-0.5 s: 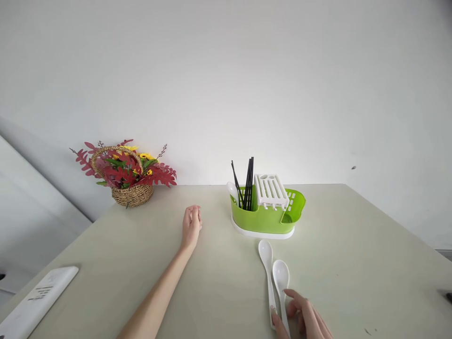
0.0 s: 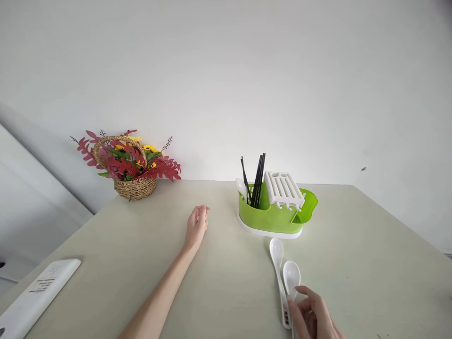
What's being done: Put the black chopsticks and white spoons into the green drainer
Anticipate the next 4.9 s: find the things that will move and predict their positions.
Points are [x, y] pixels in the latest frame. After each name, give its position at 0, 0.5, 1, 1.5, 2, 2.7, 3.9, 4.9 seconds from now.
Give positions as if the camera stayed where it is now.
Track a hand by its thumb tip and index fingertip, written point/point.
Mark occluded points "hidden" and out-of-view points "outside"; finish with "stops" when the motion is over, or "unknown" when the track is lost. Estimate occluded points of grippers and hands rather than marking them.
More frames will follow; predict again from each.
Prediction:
white spoon: hidden [294, 289] [299, 291] [312, 289] [312, 259] [255, 169] hidden hidden
left hand: [207, 206]/[209, 212] [203, 207]/[206, 214] [203, 208]/[205, 215] [205, 209]/[207, 216] [207, 209]/[209, 217] [208, 219]/[197, 228] [204, 239]/[190, 251] [208, 241]/[194, 253]

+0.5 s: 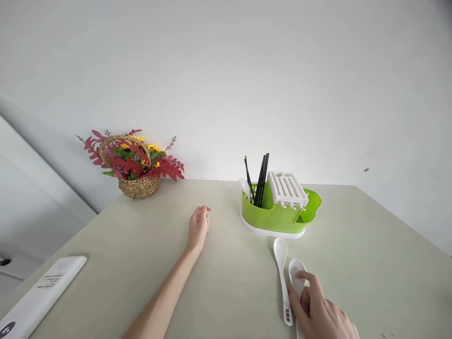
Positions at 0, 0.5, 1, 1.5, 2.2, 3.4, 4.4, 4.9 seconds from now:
white spoon: [298, 287] [303, 289] [316, 288] [317, 257] [262, 167] hidden hidden [253, 196]
left hand: [207, 206]/[209, 213] [207, 206]/[209, 214] [209, 207]/[211, 214] [211, 208]/[213, 216] [212, 218]/[201, 226] [208, 237]/[194, 248] [212, 239]/[198, 251] [214, 239]/[198, 250]
right hand: [294, 287]/[296, 285] [297, 282]/[297, 282] [309, 275]/[304, 259] [306, 238]/[308, 247] [263, 165]/[261, 160] [259, 205]/[245, 195] [240, 204]/[244, 194] [288, 238]/[265, 234]

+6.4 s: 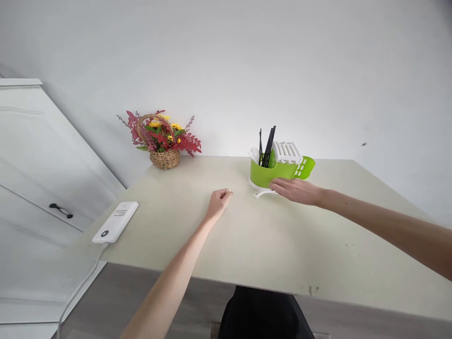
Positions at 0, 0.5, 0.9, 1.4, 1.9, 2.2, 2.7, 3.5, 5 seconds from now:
white spoon: [266, 193] [266, 163] [258, 166] [255, 161] [255, 163] [319, 159] stops
right hand: [281, 188]/[271, 190] [254, 172]/[259, 166] [256, 162]/[251, 160] [257, 161]/[251, 157] [258, 160]/[251, 157] [261, 166]/[255, 166] [274, 168]/[273, 149] [318, 165]/[327, 146] [306, 217]/[306, 203]

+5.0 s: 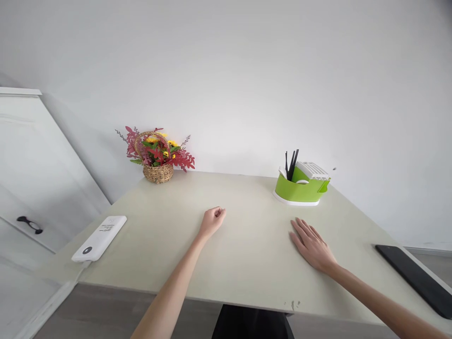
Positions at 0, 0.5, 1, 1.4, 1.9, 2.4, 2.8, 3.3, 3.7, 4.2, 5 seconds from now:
green drainer with white rack: [302, 187] [302, 187] [302, 187] [302, 187] [302, 187] [302, 187] [302, 187] [302, 187] [302, 189] [301, 191] [249, 206]
left hand: [226, 211]/[217, 218] [226, 211]/[217, 219] [225, 209]/[215, 218] [224, 207]/[216, 216] [223, 213]/[214, 216] [224, 214]/[216, 218] [226, 213]/[218, 219] [225, 215]/[219, 222] [226, 217]/[219, 224] [226, 217]/[219, 224] [206, 206]/[209, 215]
right hand: [292, 235]/[292, 222] [292, 234]/[291, 222] [293, 233]/[292, 221] [294, 231]/[292, 220] [294, 231]/[291, 220] [295, 231]/[292, 220] [296, 233]/[292, 222] [316, 202]/[326, 188] [313, 198]/[320, 189] [310, 206]/[312, 199] [267, 226]/[260, 219]

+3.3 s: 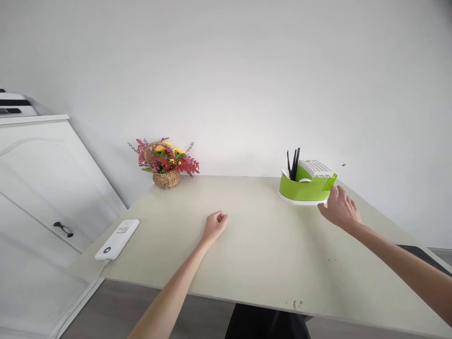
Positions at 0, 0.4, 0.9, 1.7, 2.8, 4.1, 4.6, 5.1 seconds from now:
green drainer with white rack: [307, 186] [307, 187] [305, 189] [250, 207] [248, 216] stops
bunch of black chopsticks: [293, 165] [293, 165] [293, 165] [293, 165] [231, 192] [168, 236] [170, 236] [172, 236]
left hand: [227, 216]/[221, 223] [228, 217]/[222, 224] [228, 218]/[221, 224] [209, 208]/[212, 217] [247, 174]/[241, 175] [186, 201]/[185, 203] [193, 209]/[192, 208] [226, 203]/[222, 192]
right hand: [319, 200]/[331, 186] [318, 196]/[326, 186] [315, 205]/[317, 197] [268, 226]/[262, 219] [294, 248]/[290, 232] [296, 249]/[290, 234] stops

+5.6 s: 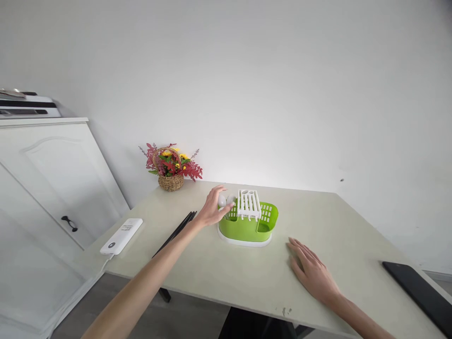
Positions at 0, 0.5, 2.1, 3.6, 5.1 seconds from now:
white spoon: [222, 202] hidden [195, 202] [189, 242] [195, 232]
white spoon: [231, 202] [230, 199] [193, 197] [193, 242] [198, 230]
white spoon: hidden hidden [200, 205] [212, 243] [206, 239]
left hand: [231, 205]/[228, 190] [236, 197]/[239, 196] [184, 183]/[185, 190] [211, 222]/[205, 225] [260, 207]/[257, 195]

